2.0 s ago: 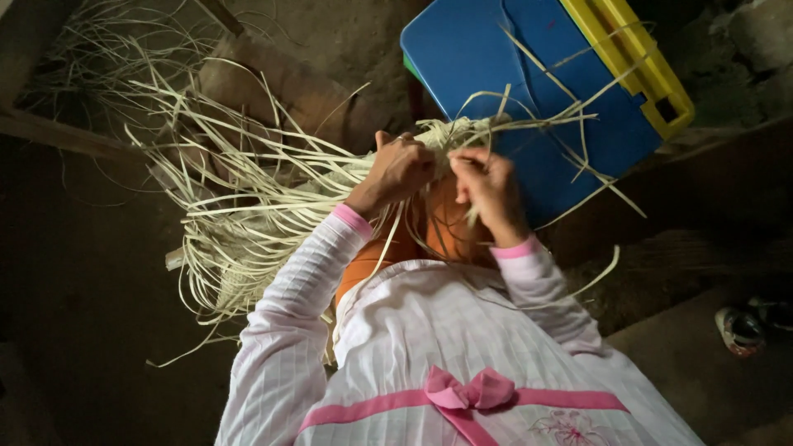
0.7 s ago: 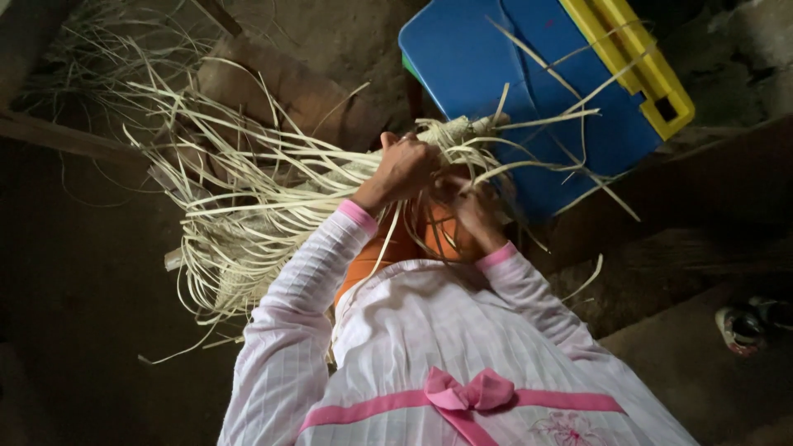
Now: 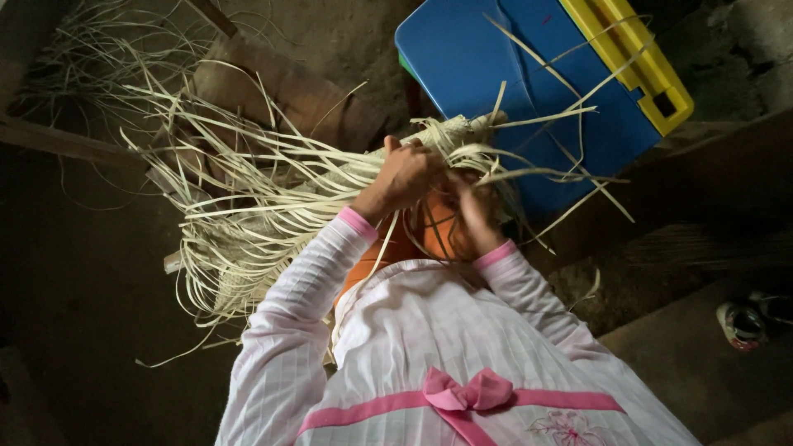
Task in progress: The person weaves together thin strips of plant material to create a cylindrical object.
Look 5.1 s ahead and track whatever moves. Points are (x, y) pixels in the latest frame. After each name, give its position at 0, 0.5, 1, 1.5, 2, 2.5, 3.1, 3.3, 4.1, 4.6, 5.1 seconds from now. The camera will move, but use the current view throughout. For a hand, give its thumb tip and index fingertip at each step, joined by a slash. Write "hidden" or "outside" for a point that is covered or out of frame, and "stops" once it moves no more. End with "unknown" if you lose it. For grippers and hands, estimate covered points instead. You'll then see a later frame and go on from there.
woven straw cylinder with loose strips: (332, 204) (331, 202) (331, 203) (334, 204) (335, 203) (334, 203) (330, 204) (332, 204) (319, 208) (306, 202) (315, 210)
left hand: (435, 178)/(433, 173) (437, 173)/(430, 171) (436, 166)/(427, 170) (437, 170)/(432, 168) (441, 177)/(435, 174) (444, 170)/(439, 171) (443, 169)/(437, 170) (444, 168)/(440, 169) (444, 167)/(436, 170) outside outside/(396, 1)
right hand: (452, 166)/(457, 178) (450, 159)/(456, 159) (443, 179)/(440, 198) (453, 170)/(450, 184) (460, 185)/(463, 197) (456, 170)/(463, 161) (456, 162)/(462, 165) (450, 152)/(464, 160) (470, 163)/(460, 165) (498, 195)/(486, 201) (560, 260)/(563, 273)

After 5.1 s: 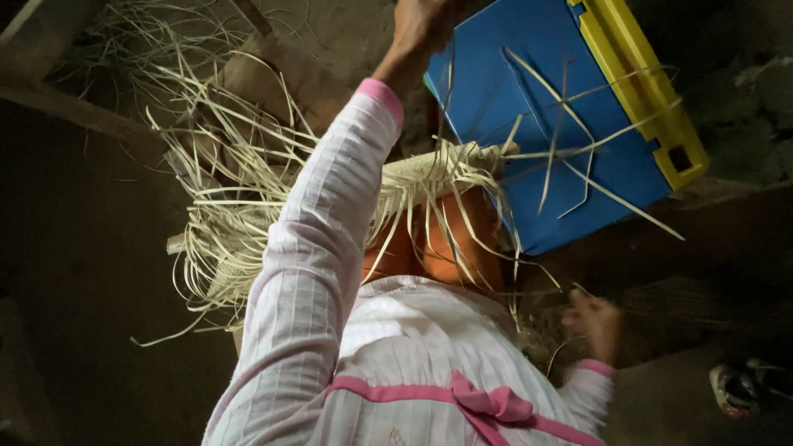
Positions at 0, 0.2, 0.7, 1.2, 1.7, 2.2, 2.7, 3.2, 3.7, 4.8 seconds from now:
left hand: (456, 13)/(451, 16) (455, 8)/(443, 16) (463, 180)/(466, 178) (472, 174)/(471, 172) (457, 147)/(457, 141) (471, 196)/(474, 183) (477, 191)/(490, 183) (90, 180)/(99, 159) (419, 181)/(422, 167) (467, 187)/(459, 176)
right hand: (571, 289)/(572, 302) (600, 245)/(606, 246) (486, 192)/(484, 184) (489, 192)/(482, 181) (483, 190)/(480, 186) (484, 183)/(482, 185) (485, 200)/(495, 177) (471, 186)/(468, 177) (473, 175)/(470, 165) (466, 186)/(468, 186)

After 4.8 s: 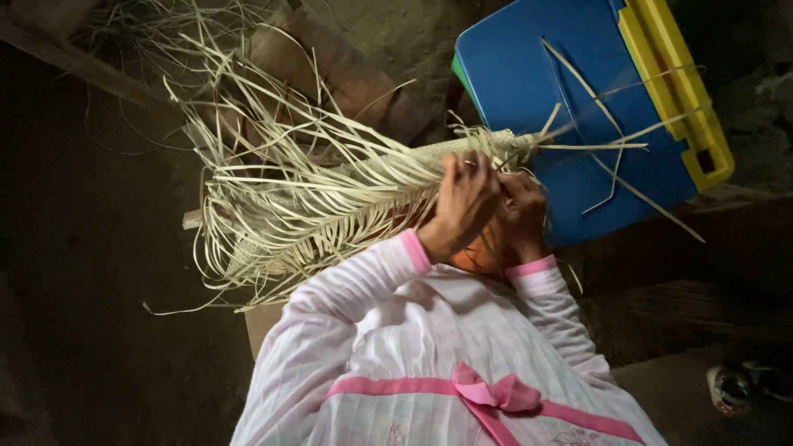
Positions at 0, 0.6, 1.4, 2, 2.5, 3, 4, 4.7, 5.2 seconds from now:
woven straw cylinder with loose strips: (347, 195) (356, 196) (363, 192) (365, 190) stops
left hand: (491, 186)/(483, 173) (236, 117)/(244, 129) (468, 177)/(460, 174) (452, 161)/(455, 168) (444, 165)/(448, 166) (456, 164)/(451, 163) (465, 167)/(461, 171) stops
right hand: (490, 184)/(492, 185) (486, 184)/(483, 182) (512, 163)/(510, 160) (464, 153)/(471, 146) (467, 176)/(473, 158) (487, 170)/(480, 162) (475, 164)/(470, 170) (472, 153)/(481, 157) (472, 184)/(471, 182)

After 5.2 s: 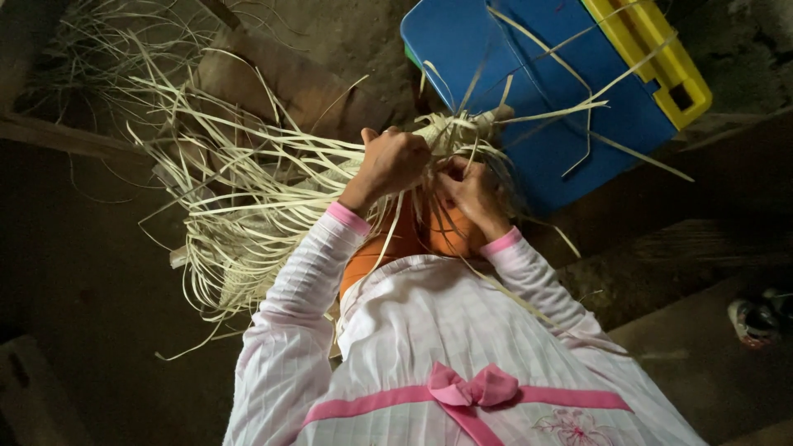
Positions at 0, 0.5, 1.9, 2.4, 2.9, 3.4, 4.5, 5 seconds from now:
left hand: (424, 158)/(423, 162) (425, 156)/(427, 163) (427, 163)/(424, 168) (442, 166)/(435, 169) (439, 165)/(434, 167) (442, 159)/(436, 166) (440, 163)/(428, 167) (445, 164)/(437, 169)
right hand: (431, 173)/(431, 171) (437, 169)/(437, 164) (447, 154)/(448, 149) (437, 176)/(443, 181) (445, 184)/(447, 188) (444, 173)/(441, 187) (455, 143)/(459, 154) (452, 175)/(451, 182)

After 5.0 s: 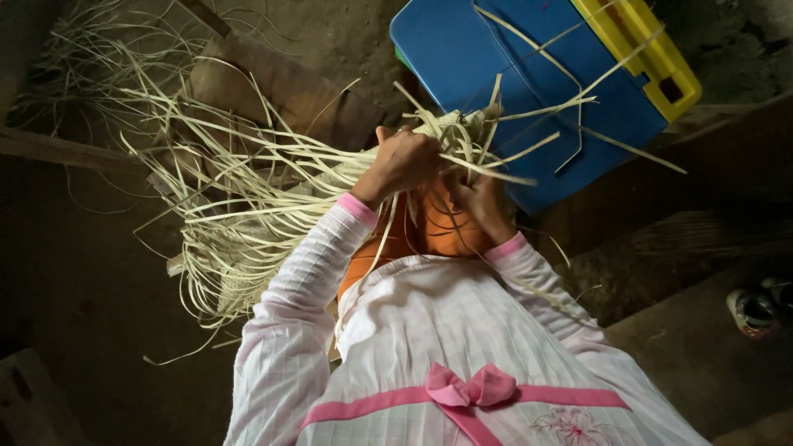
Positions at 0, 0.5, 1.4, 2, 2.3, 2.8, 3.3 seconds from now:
left hand: (438, 162)/(430, 166) (442, 165)/(438, 165) (441, 154)/(436, 157) (445, 159)/(441, 157) (441, 160)/(436, 160) (433, 158)/(428, 154) (431, 148)/(429, 148)
right hand: (445, 172)/(444, 179) (451, 167)/(464, 184) (455, 158)/(459, 178) (449, 143)/(451, 166) (458, 152)/(457, 166) (448, 162)/(446, 175) (510, 227)/(483, 209)

